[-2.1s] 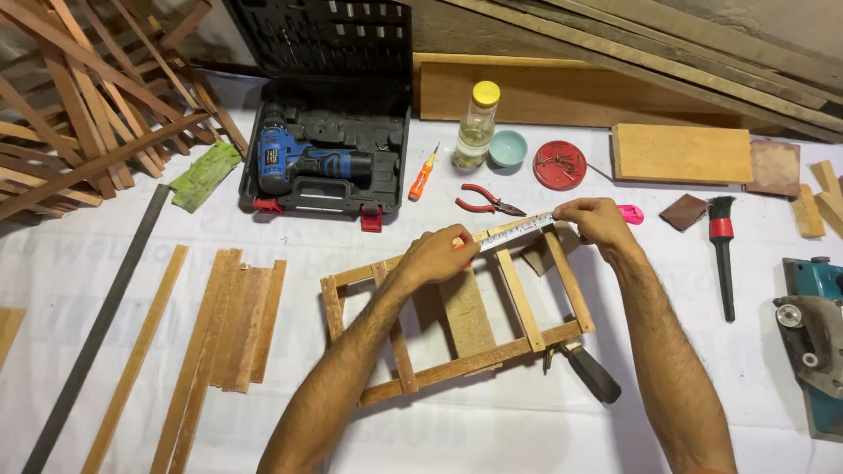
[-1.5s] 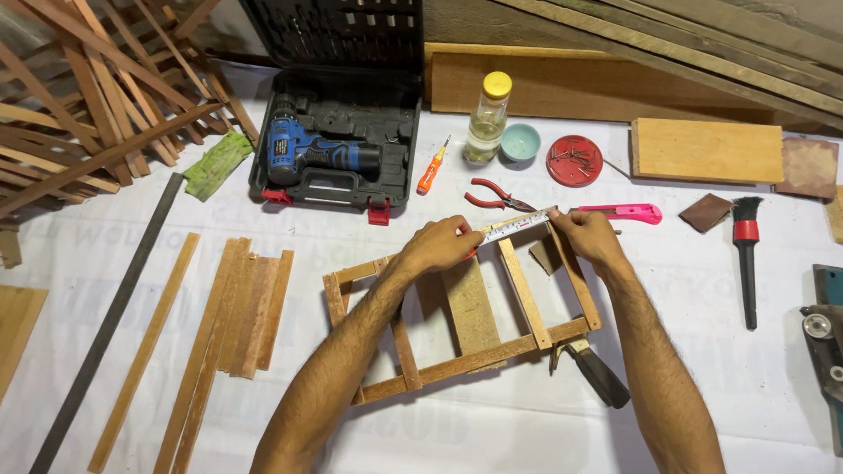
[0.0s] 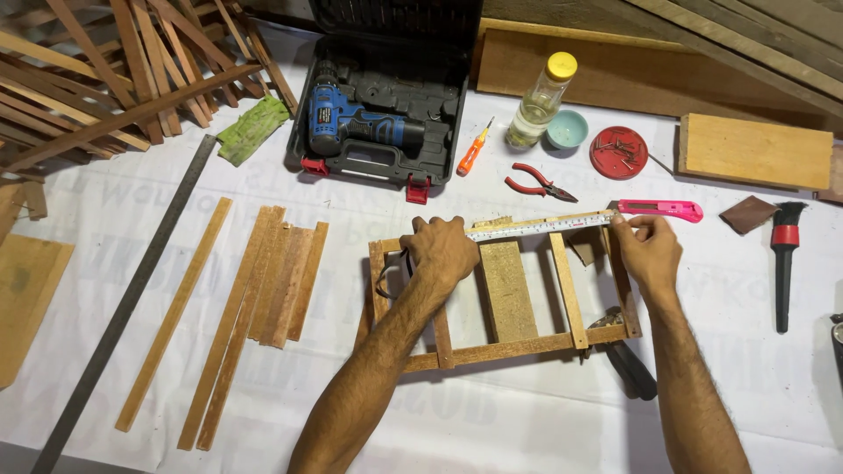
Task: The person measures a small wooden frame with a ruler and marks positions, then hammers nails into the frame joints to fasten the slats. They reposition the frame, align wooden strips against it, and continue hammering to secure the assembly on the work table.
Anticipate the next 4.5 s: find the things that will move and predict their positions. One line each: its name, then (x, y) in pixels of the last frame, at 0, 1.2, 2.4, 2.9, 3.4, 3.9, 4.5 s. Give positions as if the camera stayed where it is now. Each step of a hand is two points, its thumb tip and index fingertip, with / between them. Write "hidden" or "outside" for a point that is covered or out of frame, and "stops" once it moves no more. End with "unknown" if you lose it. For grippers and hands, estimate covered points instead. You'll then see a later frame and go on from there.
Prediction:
right hand: (616, 221)/(625, 232) (608, 196)/(614, 213) (602, 187)/(629, 196) (538, 201)/(528, 196) (495, 221)/(489, 214) (492, 229)/(491, 223) (492, 222)/(491, 217)

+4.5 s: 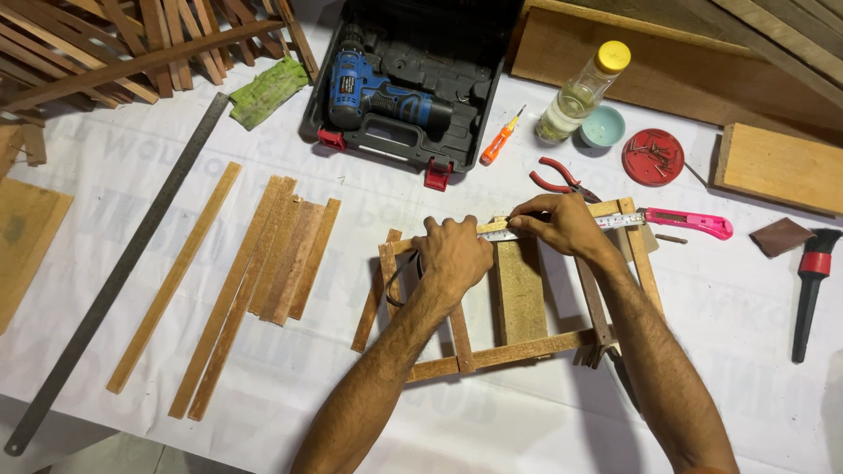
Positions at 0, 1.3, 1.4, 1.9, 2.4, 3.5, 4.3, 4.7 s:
orange tape measure: (454, 242) (472, 251) (466, 253) (380, 283) (384, 199) (369, 178) stops
long steel ruler: (126, 266) (126, 266) (126, 266) (126, 266) (126, 266) (125, 267) (155, 218) (176, 223)
left hand: (484, 243)/(468, 236) (485, 262)/(476, 244) (482, 268)/(471, 250) (390, 291)/(375, 248) (401, 208)/(389, 179) (191, 194)/(157, 174) (157, 208)/(153, 203) (141, 171)/(156, 183)
right hand: (515, 221)/(515, 215) (552, 215)/(561, 206) (545, 210)/(556, 199) (388, 234)/(395, 219) (445, 213)/(451, 206) (310, 196)/(311, 185) (198, 178)/(197, 190) (135, 130)/(161, 156)

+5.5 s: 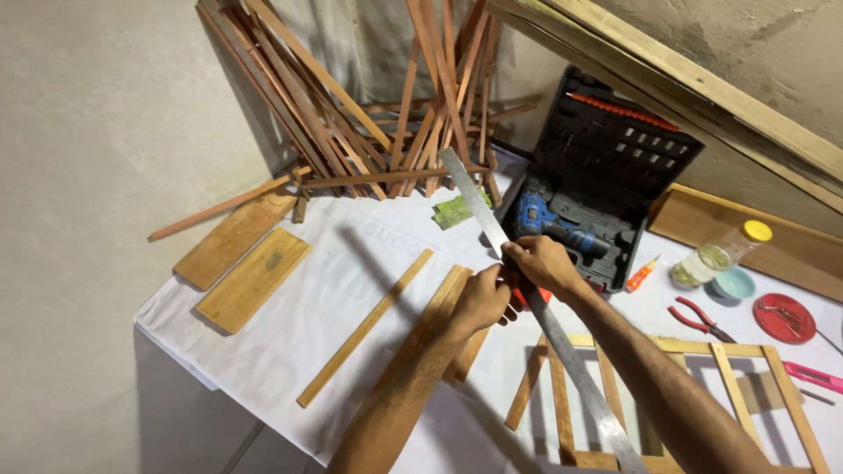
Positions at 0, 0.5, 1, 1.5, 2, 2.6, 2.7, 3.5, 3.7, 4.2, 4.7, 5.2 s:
ladder-shaped wooden frame: (672, 406) (686, 413) (663, 400) (671, 400) (669, 399) (660, 399) (660, 399) (659, 399) (658, 400) (658, 399) (637, 390) (628, 395)
long steel ruler: (540, 309) (745, 446) outside outside outside outside outside outside outside outside outside outside
left hand: (513, 277)/(515, 284) (638, 337)/(632, 324) (640, 355)/(631, 330) (650, 354)/(645, 306) (662, 354)/(657, 329) (659, 350)/(645, 334) (661, 350)/(648, 332) (661, 351)/(647, 337) (660, 351)/(645, 337) (662, 352)/(647, 337) (635, 348)/(621, 332) (619, 349)/(606, 336)
right hand: (507, 245)/(511, 256) (683, 374)/(679, 388) (713, 428)/(709, 441) (723, 428)/(722, 440) (705, 425)/(715, 413) (689, 421)/(705, 410) (691, 421)/(708, 410) (688, 421)/(704, 412) (688, 421)/(705, 412) (763, 457)/(766, 468) (723, 453)/(716, 450) (746, 435)/(736, 419)

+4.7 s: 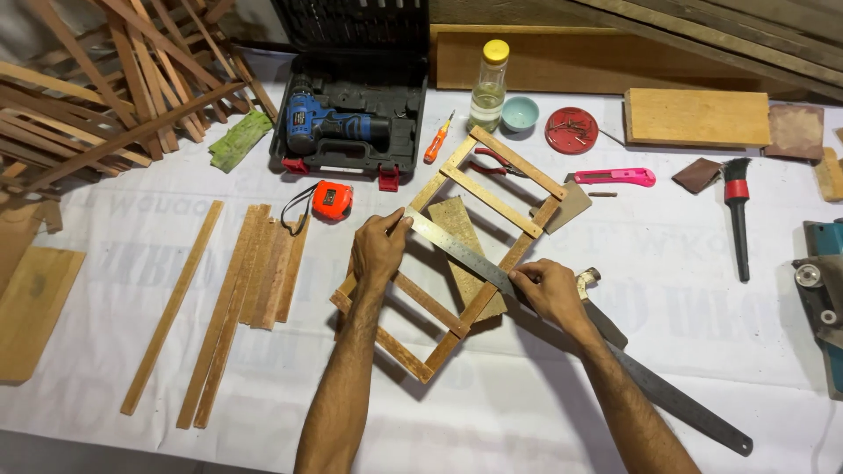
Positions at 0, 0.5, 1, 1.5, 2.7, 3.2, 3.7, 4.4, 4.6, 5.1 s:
ladder-shaped wooden frame: (449, 253) (447, 260) (449, 260) (455, 263) (458, 263) (453, 264) (428, 249) stops
long steel ruler: (566, 323) (556, 320) (500, 295) (492, 289) (499, 293) (510, 294) (528, 289) (532, 287) stops
left hand: (411, 220)/(402, 209) (404, 226)/(396, 218) (400, 229)/(392, 221) (400, 232)/(396, 221) (401, 235)/(397, 225) (405, 232)/(398, 225) (377, 227)/(367, 218) stops
right hand: (515, 276)/(516, 275) (520, 254)/(517, 243) (412, 221)/(406, 213) (411, 220)/(403, 213) (420, 226)/(413, 218) (469, 229)/(461, 222) (489, 255)/(470, 249) (492, 259)/(475, 251) (492, 254)/(472, 247) (504, 252)/(486, 247)

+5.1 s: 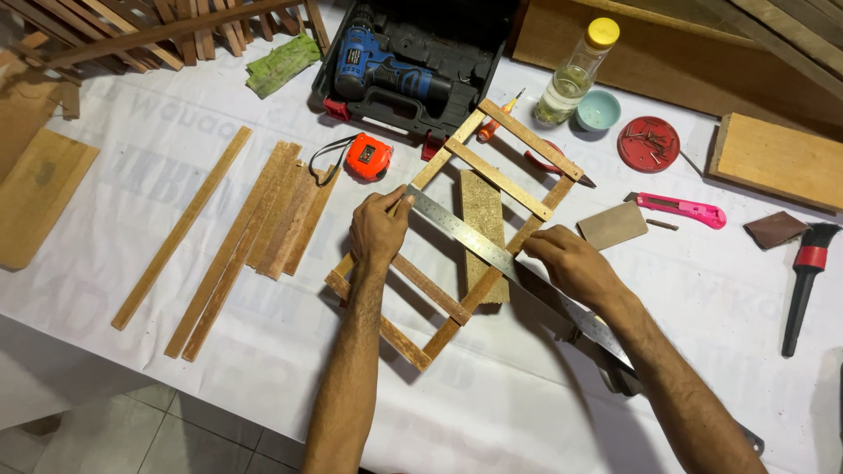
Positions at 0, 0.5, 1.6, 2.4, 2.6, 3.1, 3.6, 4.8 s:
ladder-shaped wooden frame: (457, 234) (472, 239) (495, 242) (495, 242) (495, 242) (495, 242) (495, 242) (453, 272)
long steel ruler: (573, 309) (583, 309) (355, 229) (154, 212) (155, 216) (155, 219) (126, 234) (126, 234)
left hand: (412, 201)/(404, 191) (424, 190)/(417, 175) (331, 185)/(336, 194) (157, 161)/(163, 164) (159, 166)/(165, 167) (169, 168)/(165, 164) (305, 170)/(307, 163) (585, 161)/(581, 154)
right hand: (540, 257)/(522, 247) (552, 265)/(554, 259) (352, 162)/(364, 161) (195, 152)/(205, 158) (202, 156)/(208, 161) (205, 148)/(214, 153) (328, 153)/(334, 147) (639, 163)/(646, 149)

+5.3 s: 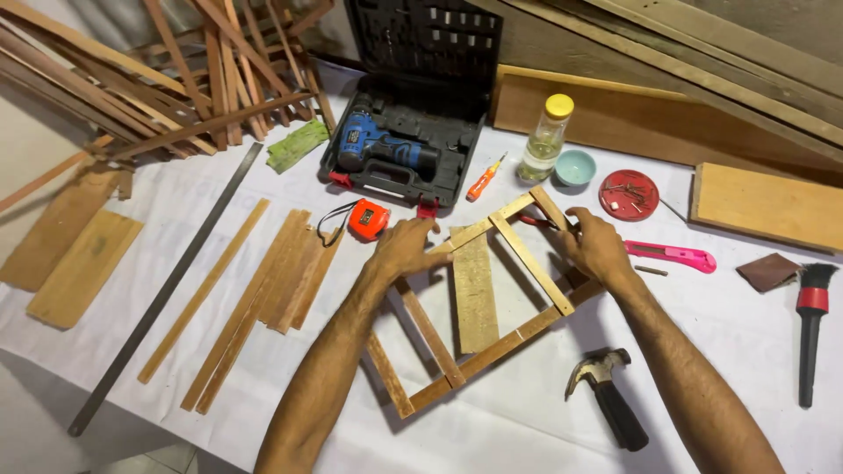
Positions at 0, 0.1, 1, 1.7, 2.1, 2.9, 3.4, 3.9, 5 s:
ladder-shaped wooden frame: (481, 300) (483, 297) (481, 288) (469, 286) stops
short wooden slat: (292, 279) (292, 279) (292, 279) (292, 279) (292, 279) (276, 266) (344, 275) (454, 287) (457, 291)
left hand: (448, 252)/(436, 227) (430, 273)/(421, 254) (433, 249)/(431, 225) (279, 261)/(278, 246) (283, 274)/(283, 252) (288, 265)/(288, 256) (361, 256)/(365, 249) (459, 271)/(453, 256) (464, 251)/(462, 222)
right hand: (560, 232)/(572, 207) (568, 235)/(574, 218) (586, 274)/(607, 260) (347, 261)/(346, 243) (316, 264)/(316, 236) (300, 262)/(314, 215) (353, 216)/(360, 200) (474, 265)/(478, 264) (469, 319)/(467, 298)

